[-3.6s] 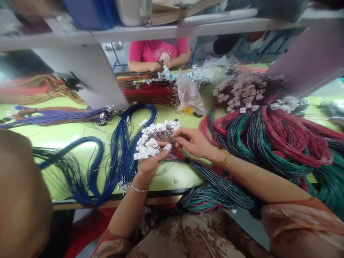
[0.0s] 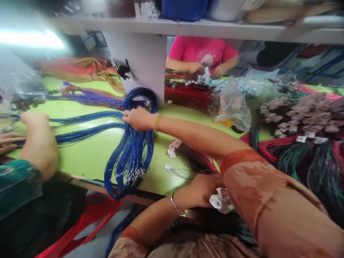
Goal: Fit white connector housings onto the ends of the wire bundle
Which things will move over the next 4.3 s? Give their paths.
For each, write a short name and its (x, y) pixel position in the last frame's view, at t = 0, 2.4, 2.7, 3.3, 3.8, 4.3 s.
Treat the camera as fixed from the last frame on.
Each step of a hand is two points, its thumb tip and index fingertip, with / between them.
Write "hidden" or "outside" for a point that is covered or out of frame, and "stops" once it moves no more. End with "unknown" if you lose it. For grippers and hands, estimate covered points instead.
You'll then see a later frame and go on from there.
red and black wire bundle with white connectors: (202, 163) (216, 166) (219, 166) (217, 166) (220, 168) (221, 169)
looped blue wire bundle: (134, 142) (152, 147) stops
left hand: (227, 204)/(226, 194) (224, 169)/(220, 162) (226, 171)/(218, 163) (219, 166)/(208, 155) (218, 163)/(209, 156) (212, 164)/(207, 156)
right hand: (135, 122)/(129, 121) (233, 133)/(227, 133) (219, 133)/(218, 132) (231, 141)/(231, 139) (230, 159)/(226, 157) (229, 161)/(227, 163)

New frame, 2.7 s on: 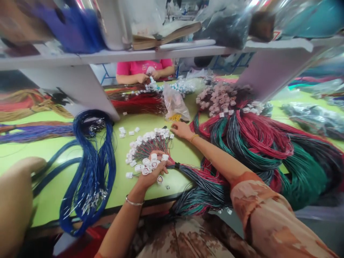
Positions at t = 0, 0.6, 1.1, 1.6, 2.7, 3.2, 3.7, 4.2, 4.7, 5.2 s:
left hand: (168, 160)/(166, 156) (163, 159)/(159, 152) (161, 156)/(158, 153) (161, 159)/(158, 153) (168, 161)/(164, 166) (170, 169)/(173, 161) (158, 161)/(161, 155) (159, 160)/(157, 157) (159, 163)/(155, 158) (160, 163)/(157, 160)
right hand: (172, 130)/(172, 130) (170, 135)/(171, 134) (166, 150)/(165, 149) (166, 152)/(165, 154) (172, 201)/(171, 202) (174, 127)/(174, 128) (168, 131)/(171, 131) (165, 148)/(164, 146) (162, 156)/(161, 158) (164, 158)/(164, 157)

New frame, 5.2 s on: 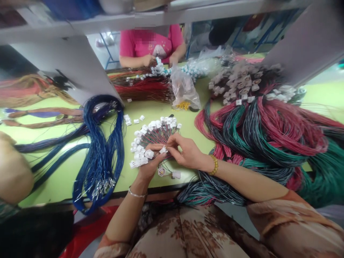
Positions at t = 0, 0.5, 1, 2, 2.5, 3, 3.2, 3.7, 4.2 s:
left hand: (165, 153)/(162, 150) (165, 152)/(163, 149) (165, 153)/(162, 149) (164, 150)/(162, 149) (169, 152)/(168, 158) unknown
right hand: (169, 148)/(169, 148) (169, 149)/(167, 145) (170, 149)/(170, 144) (162, 152)/(159, 147) (176, 150)/(174, 152) (183, 113)/(182, 113) (179, 115)/(181, 114) (166, 142)/(166, 141) (169, 147)/(166, 149)

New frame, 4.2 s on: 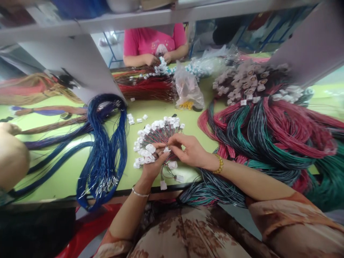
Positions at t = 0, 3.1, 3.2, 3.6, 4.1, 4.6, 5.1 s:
right hand: (173, 146)/(170, 149) (173, 147)/(169, 150) (173, 147)/(170, 150) (173, 157)/(160, 154) (185, 111)/(182, 111) (183, 110)/(182, 109) (173, 133)/(174, 133)

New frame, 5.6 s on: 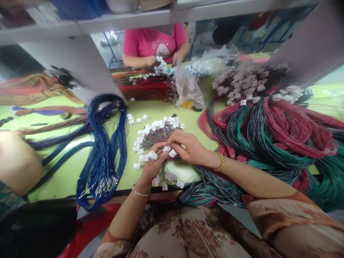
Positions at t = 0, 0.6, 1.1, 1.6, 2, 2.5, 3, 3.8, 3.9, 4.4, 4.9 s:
left hand: (169, 151)/(167, 145) (171, 151)/(166, 146) (169, 152)/(170, 152) (168, 147)/(166, 154) (170, 152)/(169, 146) (168, 151)/(168, 143) (167, 152)/(163, 149) (167, 151)/(165, 150) (167, 151)/(165, 150) (168, 148)/(166, 151) (175, 155)/(172, 157)
right hand: (172, 144)/(168, 147) (171, 146)/(169, 148) (174, 136)/(171, 138) (178, 110)/(176, 111) (177, 116)/(180, 116) (172, 140)/(172, 139) (173, 149)/(166, 152) (171, 149)/(170, 152) (171, 149)/(170, 151) (170, 161)/(160, 154) (177, 110)/(174, 109)

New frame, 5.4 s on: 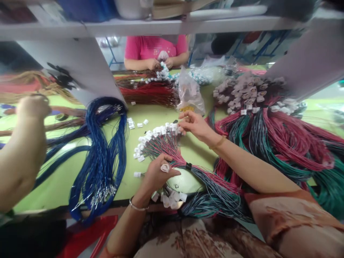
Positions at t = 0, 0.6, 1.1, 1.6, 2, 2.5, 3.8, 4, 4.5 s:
left hand: (180, 171)/(170, 162) (152, 153)/(161, 161) (158, 154)/(160, 164) (154, 154)/(157, 166) (206, 208)/(192, 197) (162, 187)/(163, 181) (165, 150)/(161, 147) (166, 156)/(163, 144) (165, 152)/(162, 147)
right hand: (176, 123)/(179, 121) (168, 159)/(168, 158) (169, 164)/(166, 167) (163, 183)/(153, 174) (153, 177)/(157, 176) (156, 157)/(158, 157) (190, 115)/(189, 116) (190, 115)/(189, 115) (177, 126)/(179, 128)

